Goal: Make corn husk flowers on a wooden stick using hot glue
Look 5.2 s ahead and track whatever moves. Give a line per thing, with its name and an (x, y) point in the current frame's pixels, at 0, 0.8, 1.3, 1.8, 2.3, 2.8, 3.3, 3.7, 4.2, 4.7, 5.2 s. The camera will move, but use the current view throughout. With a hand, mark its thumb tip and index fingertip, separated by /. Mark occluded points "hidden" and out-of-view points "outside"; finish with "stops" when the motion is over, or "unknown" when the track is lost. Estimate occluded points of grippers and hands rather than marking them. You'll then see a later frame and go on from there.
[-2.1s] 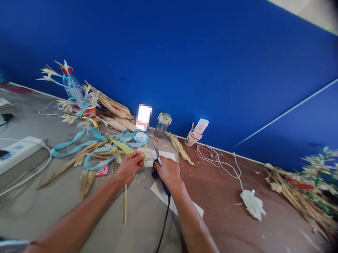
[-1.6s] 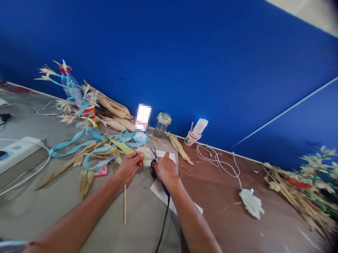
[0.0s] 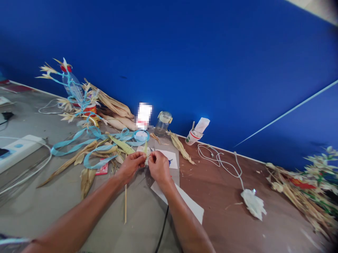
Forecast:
black-handled scissors: (153, 151) (153, 151) (153, 151) (153, 151) (153, 151) (153, 151) (153, 151) (153, 151) (153, 151) (156, 161) (156, 161)
left hand: (148, 157)/(146, 159) (147, 155)/(145, 157) (149, 157)/(147, 158) (141, 153)/(142, 152) (147, 154)/(148, 153) (148, 157)/(146, 157) (148, 157)/(148, 154) (149, 157)/(147, 158) (147, 155)/(145, 156) (149, 157)/(146, 159) (150, 160)/(147, 161)
right hand: (152, 157)/(149, 159) (157, 152)/(154, 155) (155, 152)/(153, 156) (158, 151)/(158, 155) (154, 153)/(154, 156) (150, 155)/(149, 158) (153, 152)/(153, 154) (150, 153)/(150, 155) (161, 148)/(159, 153) (157, 163)/(161, 160) (160, 163)/(161, 160)

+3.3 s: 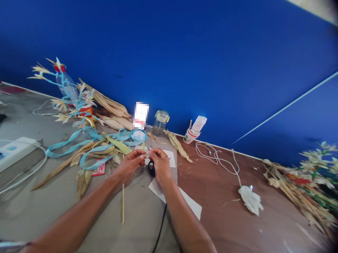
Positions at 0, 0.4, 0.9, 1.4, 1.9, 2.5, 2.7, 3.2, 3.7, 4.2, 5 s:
black-handled scissors: (151, 165) (151, 165) (151, 165) (154, 161) (154, 160) (145, 159) (150, 152) (162, 145) (152, 153) (152, 151) (153, 161)
small pale green husk petal: (144, 148) (144, 148) (143, 149) (144, 149) (140, 152) (135, 151) (133, 151) hidden hidden hidden (142, 161)
left hand: (145, 156)/(145, 154) (145, 156)/(144, 158) (144, 154)/(142, 156) (146, 157)/(143, 159) (147, 160)/(144, 160) (139, 155)/(138, 154) (137, 151)/(137, 152) (143, 154)/(141, 155) (148, 160)/(146, 160) (146, 157)/(145, 158) (140, 152)/(139, 154)
right hand: (150, 152)/(150, 153) (147, 153)/(147, 155) (158, 148)/(157, 153) (155, 162)/(159, 160) (158, 163)/(159, 159) (146, 162)/(148, 152) (150, 157)/(151, 149) (156, 151)/(160, 143) (148, 158)/(150, 147) (149, 157)/(150, 147) (155, 171)/(152, 163)

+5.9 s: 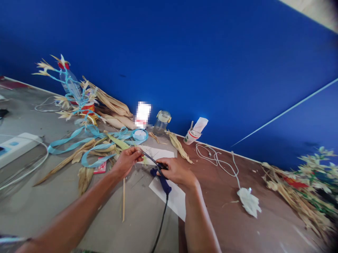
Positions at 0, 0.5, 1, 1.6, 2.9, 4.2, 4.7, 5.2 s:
black-handled scissors: (155, 162) (156, 162) (159, 162) (163, 153) (155, 160) stops
left hand: (143, 152)/(141, 154) (143, 151)/(142, 154) (143, 151)/(142, 154) (141, 150)/(139, 151) (142, 151)/(140, 152) (139, 133)/(138, 133) (134, 139)/(135, 140) (132, 142)/(133, 142)
right hand: (160, 172)/(158, 172) (160, 172)/(157, 172) (160, 169)/(157, 165) (162, 160)/(161, 154) (147, 156)/(147, 152) (165, 143)/(164, 145) (162, 145)/(161, 147) (158, 147)/(158, 149)

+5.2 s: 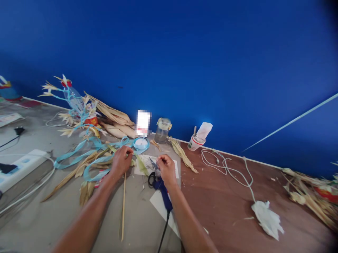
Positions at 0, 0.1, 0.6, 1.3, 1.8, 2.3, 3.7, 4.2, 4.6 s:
small pale green husk petal: (142, 166) (142, 166) (142, 166) (146, 168) (146, 167) (144, 164) (147, 172) stops
left hand: (132, 153)/(133, 153) (135, 156)/(137, 156) (139, 162)/(143, 162) (143, 170)/(145, 173) (144, 173)/(147, 174) (141, 163)/(140, 165) (146, 169)/(144, 167) (147, 170)/(147, 168) (147, 170)/(147, 168)
right hand: (158, 159)/(157, 160) (157, 159)/(157, 160) (157, 159)/(157, 161) (159, 158)/(159, 159) (159, 158)/(158, 160) (159, 159)/(159, 160) (146, 166)/(146, 167) (148, 163)/(149, 168) (148, 162)/(150, 168)

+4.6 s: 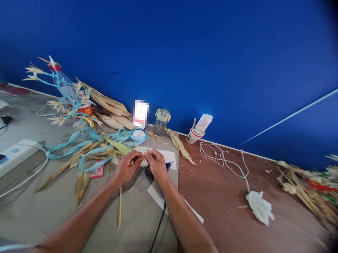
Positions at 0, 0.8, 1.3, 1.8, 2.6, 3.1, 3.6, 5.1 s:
left hand: (143, 161)/(144, 159) (141, 154)/(141, 157) (144, 160)/(144, 161) stops
right hand: (145, 153)/(147, 159) (149, 150)/(145, 155) (144, 158)/(139, 159) (148, 154)/(144, 155) (146, 155)/(143, 156) (145, 157)/(142, 157) (148, 154)/(146, 155) (145, 156)/(143, 157)

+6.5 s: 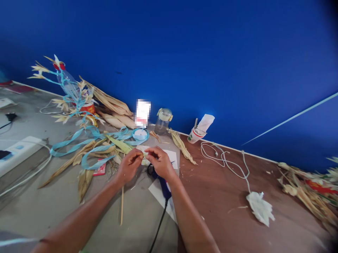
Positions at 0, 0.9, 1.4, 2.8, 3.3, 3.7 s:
left hand: (142, 157)/(143, 160) (143, 156)/(143, 158) (145, 157)/(145, 159) (144, 162)/(147, 162) (145, 162)/(144, 166) (145, 168)/(148, 167)
right hand: (148, 155)/(145, 152) (149, 154)/(146, 150) (148, 155)/(146, 157) (154, 153)/(152, 154) stops

